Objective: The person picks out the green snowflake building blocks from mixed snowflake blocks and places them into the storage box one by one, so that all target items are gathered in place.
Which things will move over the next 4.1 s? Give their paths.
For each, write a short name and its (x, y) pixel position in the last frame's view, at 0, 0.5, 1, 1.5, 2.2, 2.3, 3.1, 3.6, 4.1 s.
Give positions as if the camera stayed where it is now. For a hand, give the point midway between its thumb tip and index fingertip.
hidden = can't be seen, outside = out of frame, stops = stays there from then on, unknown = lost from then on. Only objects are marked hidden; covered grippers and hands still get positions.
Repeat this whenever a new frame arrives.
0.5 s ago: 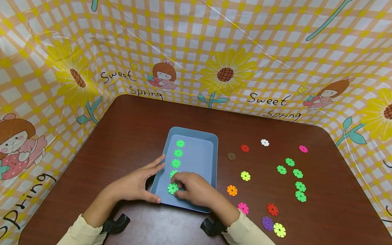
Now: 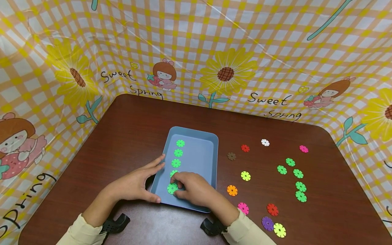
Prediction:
right hand: (184, 187) (190, 179) (218, 158) (261, 155) (292, 164) (292, 165) (290, 171) stops

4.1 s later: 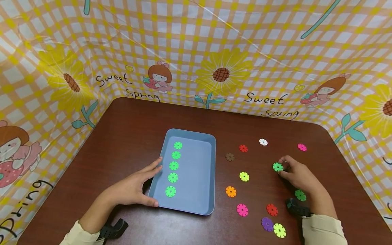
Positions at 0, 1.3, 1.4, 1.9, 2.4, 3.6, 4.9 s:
green snowflake block: (278, 167) (273, 164) (272, 163) (265, 160) (251, 151) (212, 139) (192, 146)
right hand: (287, 168) (282, 164) (280, 164) (274, 161) (260, 153) (223, 142) (203, 146)

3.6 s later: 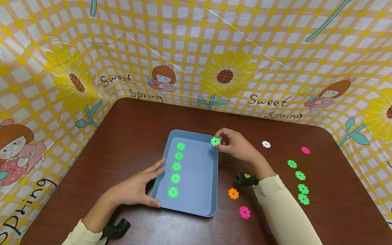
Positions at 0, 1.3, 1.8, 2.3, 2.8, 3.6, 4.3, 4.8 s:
green snowflake block: (216, 141) (195, 147) stops
right hand: (226, 143) (206, 147) (203, 149) (202, 148) (205, 143) (257, 140) (295, 153) (299, 161)

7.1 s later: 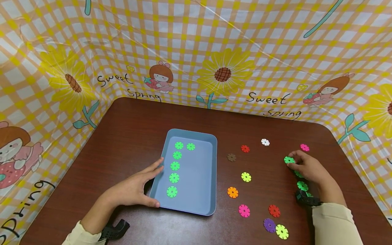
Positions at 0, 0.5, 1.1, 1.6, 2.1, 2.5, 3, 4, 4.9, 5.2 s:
green snowflake block: (289, 160) (289, 160) (282, 152) (265, 145) (246, 146) (231, 149) (214, 153) (195, 156) (189, 157) (189, 157)
right hand: (296, 160) (295, 160) (289, 153) (272, 147) (254, 147) (239, 150) (224, 155) (205, 156) (199, 157) (199, 157)

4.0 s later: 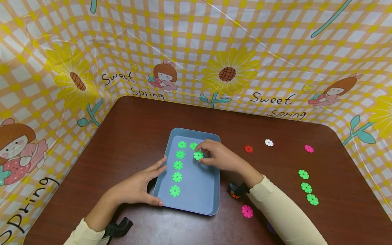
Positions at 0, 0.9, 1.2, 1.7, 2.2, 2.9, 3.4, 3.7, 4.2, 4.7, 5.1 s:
right hand: (208, 156) (202, 157) (202, 157) (202, 156) (204, 152) (232, 144) (251, 147) (269, 152) (295, 161) (311, 168) (311, 173)

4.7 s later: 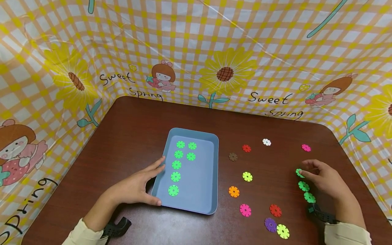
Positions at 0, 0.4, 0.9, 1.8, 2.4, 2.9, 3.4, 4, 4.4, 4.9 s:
green snowflake block: (300, 173) (300, 173) (301, 173) (300, 172) (300, 170) (290, 165) (277, 163) (258, 166) (249, 169) (239, 168)
right hand: (308, 167) (308, 172) (308, 173) (306, 172) (306, 170) (297, 166) (284, 164) (266, 167) (257, 171) (248, 170)

